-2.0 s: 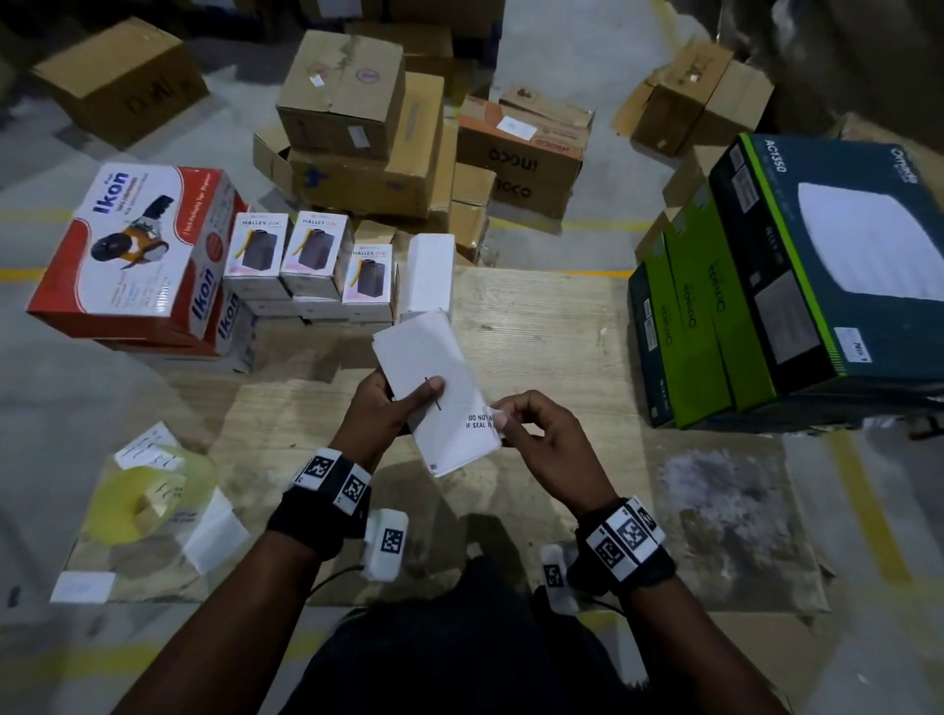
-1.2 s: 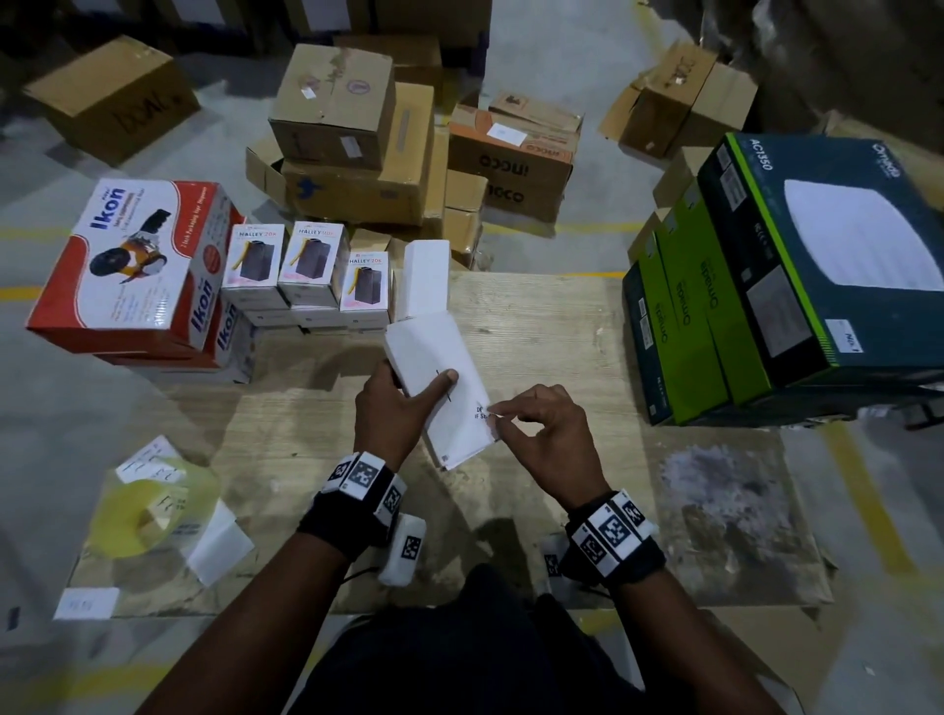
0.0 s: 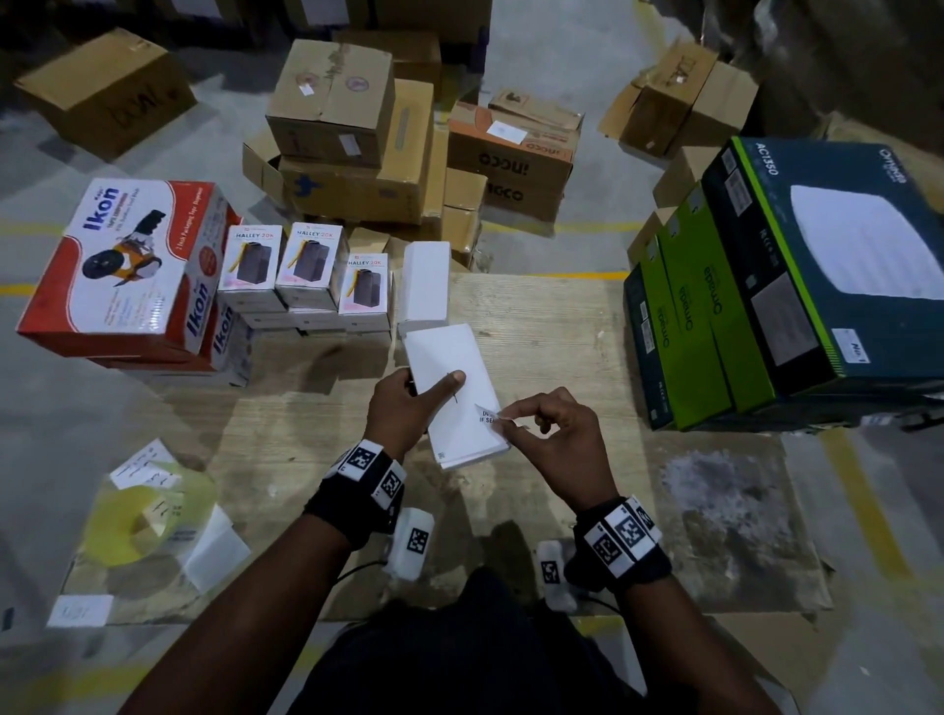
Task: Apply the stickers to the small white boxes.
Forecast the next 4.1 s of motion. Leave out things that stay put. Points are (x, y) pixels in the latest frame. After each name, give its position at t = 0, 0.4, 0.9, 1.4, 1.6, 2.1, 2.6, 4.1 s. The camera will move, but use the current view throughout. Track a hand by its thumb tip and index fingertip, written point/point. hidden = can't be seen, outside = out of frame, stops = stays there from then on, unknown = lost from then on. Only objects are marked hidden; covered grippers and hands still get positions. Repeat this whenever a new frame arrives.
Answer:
small white box: (456, 395) (433, 410) (430, 455) (438, 465) stops
white seal sticker: (490, 417) (514, 404) (519, 413) (494, 406) (497, 397) (497, 396) (487, 402) (445, 449)
left hand: (461, 373)/(443, 381) (434, 394)/(421, 393) (414, 434)/(383, 416) (478, 420)/(474, 405) (470, 428)/(473, 402) (480, 409)/(478, 404) (468, 404)/(462, 413) (431, 451)/(425, 461)
right hand: (499, 426)/(506, 415) (530, 410)/(534, 410) (536, 414)/(529, 416) (511, 403)/(505, 398) (513, 402)/(507, 390) (513, 404)/(509, 389) (507, 403)/(510, 396) (465, 448)/(464, 451)

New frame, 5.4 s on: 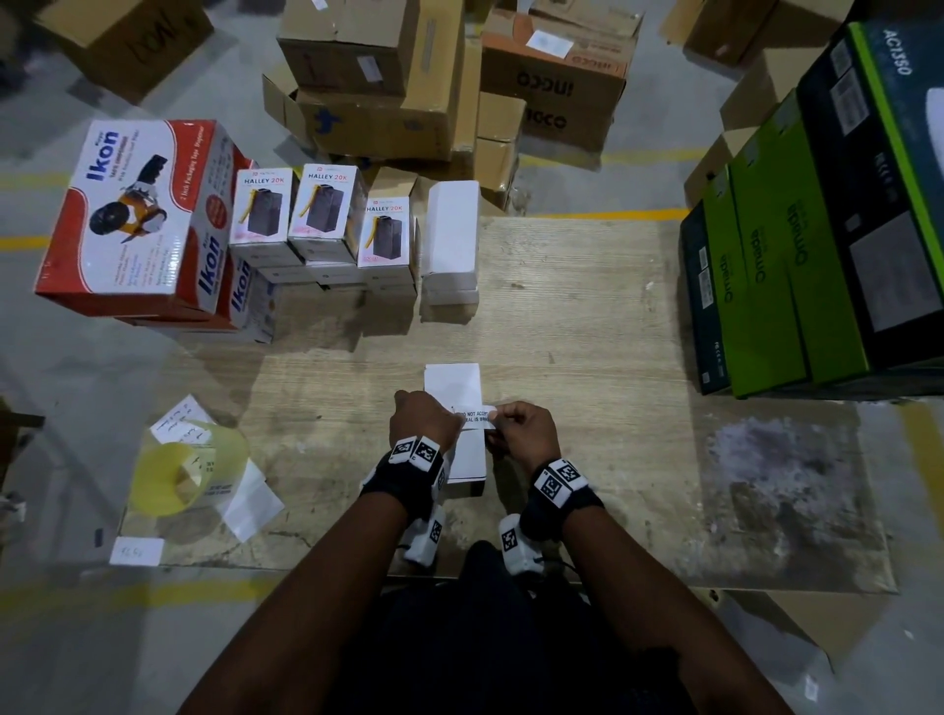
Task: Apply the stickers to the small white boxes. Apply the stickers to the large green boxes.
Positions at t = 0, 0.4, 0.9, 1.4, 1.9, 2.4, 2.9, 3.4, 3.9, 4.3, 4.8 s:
small white box: (457, 427) (457, 427) (457, 427) (457, 427) (456, 426) (478, 413) (484, 390) (436, 207) (456, 199) (455, 196) (449, 222)
left hand: (465, 417)/(437, 424) (457, 419)/(446, 411) (465, 430)/(462, 435) (433, 470)/(461, 430) (450, 468)/(462, 440) (458, 473)/(449, 410) (456, 369)/(436, 354) (480, 252)/(397, 219) (489, 240)/(421, 204) (488, 237)/(423, 195) (567, 226)/(526, 185)
right hand: (491, 417)/(489, 420) (485, 418)/(485, 419) (496, 408)/(500, 407) (475, 423)/(490, 454) (475, 392)/(469, 354) (535, 437)/(521, 392) (500, 424)/(519, 413) (538, 338)/(560, 275) (765, 274)/(778, 242) outside (850, 371)/outside

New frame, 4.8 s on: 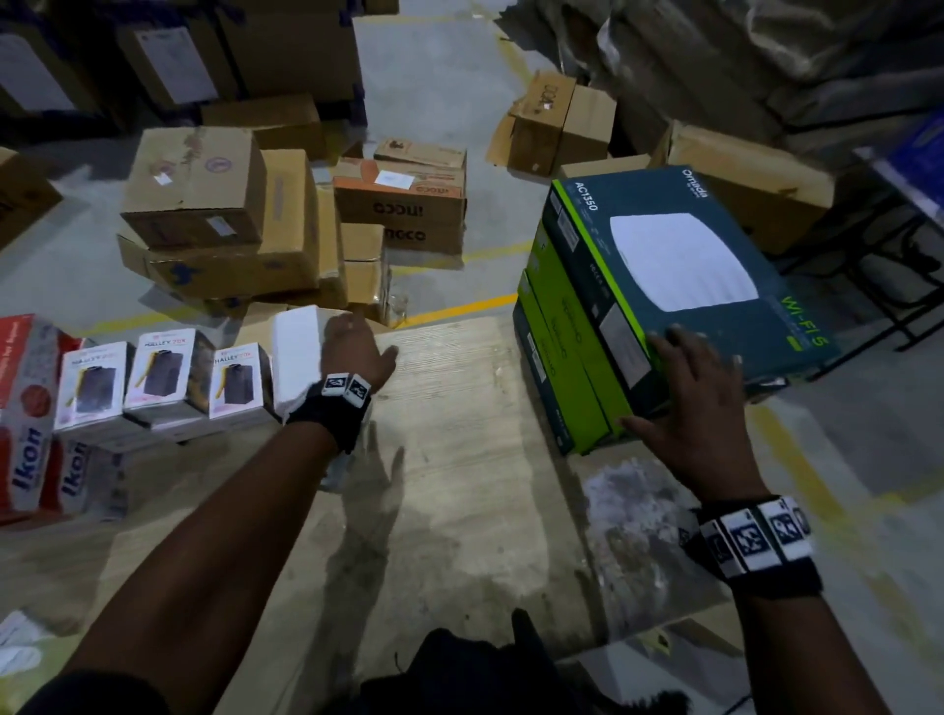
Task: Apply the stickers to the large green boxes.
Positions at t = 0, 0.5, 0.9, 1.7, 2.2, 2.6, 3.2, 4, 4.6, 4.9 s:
large green Omada box: (679, 280) (686, 282) (705, 284) (602, 309) (344, 465) (281, 633) stops
white seal sticker: hidden hidden hidden (680, 440) (503, 543) (431, 618) (413, 621) (416, 630) stops
white seal sticker: hidden hidden hidden hidden hidden (109, 699) (126, 653) stops
left hand: (398, 346)/(358, 318) (651, 367)/(622, 378) (698, 379)/(641, 367) (507, 322)/(484, 318) (305, 500)/(256, 383) (347, 685)/(349, 603) (369, 645)/(357, 578) (380, 632)/(365, 564) (369, 652)/(361, 573) (370, 653)/(362, 575)
right hand: (623, 424)/(652, 341) (655, 421)/(683, 346) (698, 409)/(719, 352) (679, 437)/(739, 363) (470, 576)/(508, 516) (414, 644)/(422, 641) (407, 634)/(421, 586) (412, 617)/(404, 622) (410, 627)/(398, 620) (406, 620)/(400, 621)

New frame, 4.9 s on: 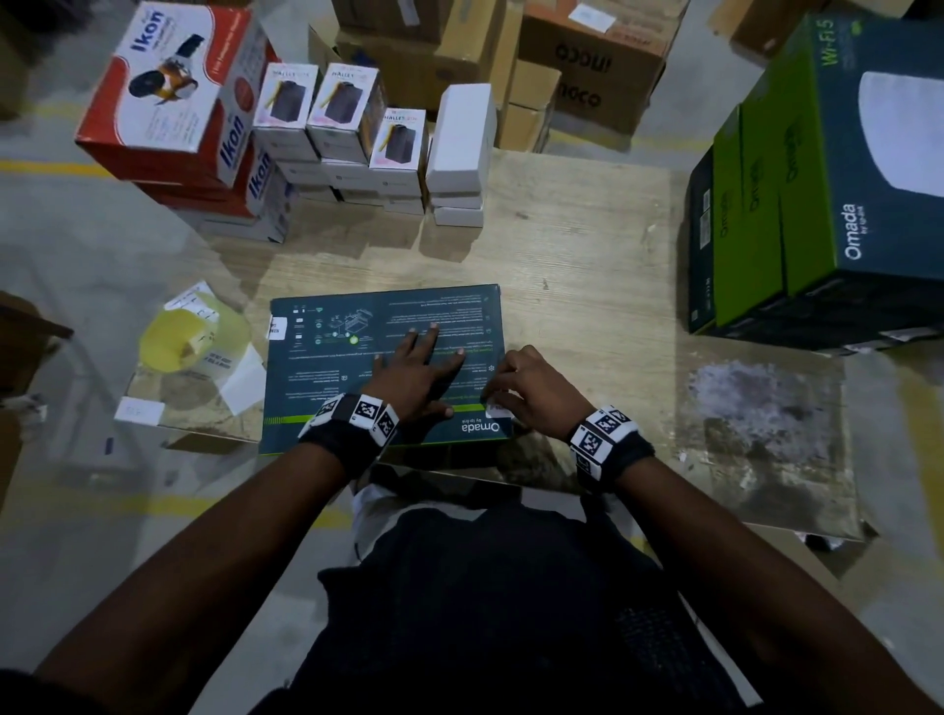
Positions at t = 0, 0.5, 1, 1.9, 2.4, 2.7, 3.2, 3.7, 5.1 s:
white seal sticker: (497, 408) (523, 405) (567, 377) (546, 343) (515, 351) (500, 352) (503, 354) (502, 352) (491, 350)
left hand: (451, 412)/(462, 351) (452, 412)/(463, 351) (460, 400)/(464, 353) (526, 345)/(520, 343) (493, 354)/(490, 354) (485, 347)/(481, 352) (484, 345)/(481, 353) (485, 345)/(481, 354) (491, 348)/(446, 374)
right hand: (491, 396)/(486, 397) (537, 391)/(526, 394) (572, 372)/(574, 360) (559, 349)/(560, 341) (532, 350)/(534, 347) (516, 349)/(520, 350) (522, 350)/(532, 343) (520, 349)/(532, 341) (497, 344)/(491, 362)

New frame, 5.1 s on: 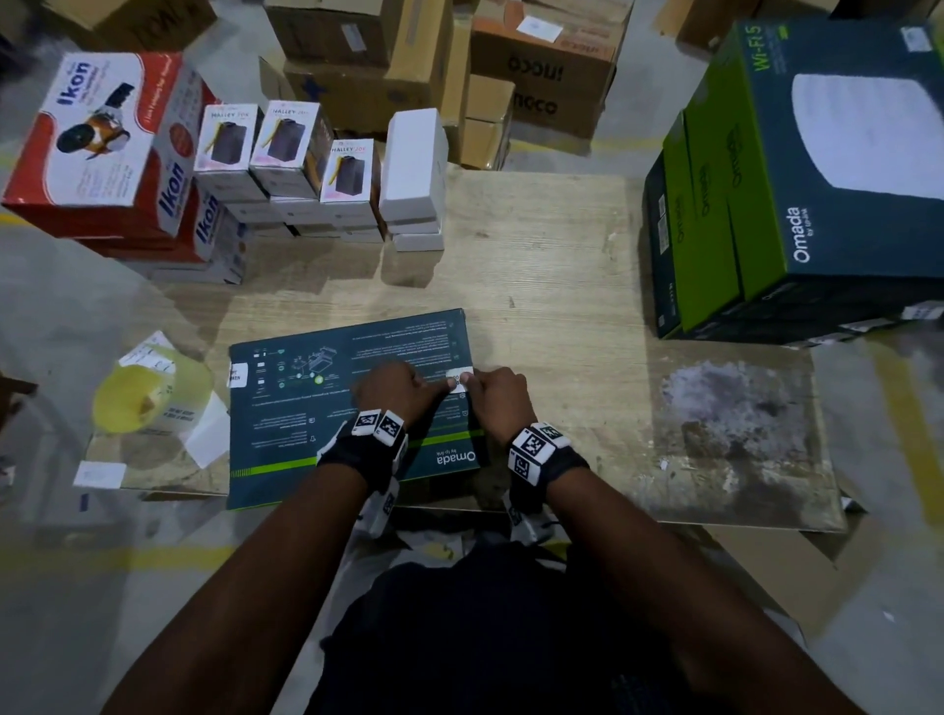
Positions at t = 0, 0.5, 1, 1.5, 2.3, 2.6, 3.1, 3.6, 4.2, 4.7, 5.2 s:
large green Omada box: (354, 405) (354, 405) (354, 405) (359, 407) (499, 393) stops
white seal sticker: (459, 379) (458, 379) (460, 380) (465, 379) (606, 372) stops
white seal sticker: (238, 374) (238, 374) (238, 374) (236, 376) (383, 347) (383, 348) (382, 348) (382, 347) (375, 344) (362, 341) (354, 343)
left hand: (458, 377)/(416, 408) (452, 393)/(421, 401) (450, 401)/(423, 401) (307, 429)/(248, 423) (418, 425)/(381, 390) (418, 425)/(381, 390) (420, 424)/(379, 390) (372, 379)/(361, 377) (335, 388)/(348, 354) (316, 396)/(352, 354) (314, 389)/(351, 350)
right hand: (466, 371)/(463, 388) (467, 377)/(464, 382) (471, 400)/(494, 411) (393, 423)/(398, 368) (507, 396)/(538, 351) (523, 410)/(553, 365) (496, 407)/(538, 356) (387, 358)/(399, 359) (391, 344)/(395, 351) (378, 348)/(392, 338) (365, 343)/(363, 344)

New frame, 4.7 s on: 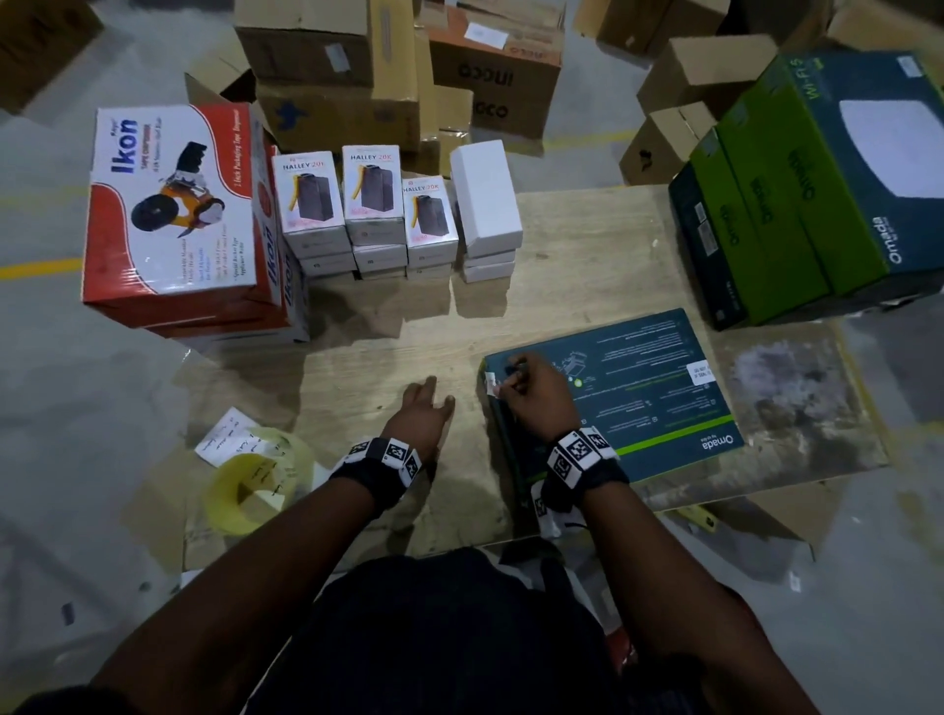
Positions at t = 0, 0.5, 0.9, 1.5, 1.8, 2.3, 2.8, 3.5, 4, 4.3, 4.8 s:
white seal sticker: (491, 383) (484, 387) (484, 394) (486, 411) (490, 416) (509, 439) (508, 437) (512, 435) (517, 436) (525, 434) (528, 430)
left hand: (425, 444)/(448, 394) (423, 438)/(448, 391) (464, 421)/(467, 398) (475, 408)/(473, 409) (473, 415)/(471, 416) (493, 438)/(488, 439) (490, 437)/(486, 438) (496, 447)/(493, 440) (502, 437)/(495, 437) (513, 420)/(509, 429) (521, 439)/(511, 438)
right hand: (501, 386)/(509, 374) (485, 384)/(486, 385) (497, 393)/(497, 390) (499, 405)/(502, 397) (512, 404)/(513, 401) (529, 424)/(528, 422) (527, 421)/(527, 421) (528, 424)/(530, 424) (523, 421)/(555, 421) (525, 412)/(557, 424) (554, 455)/(559, 421)

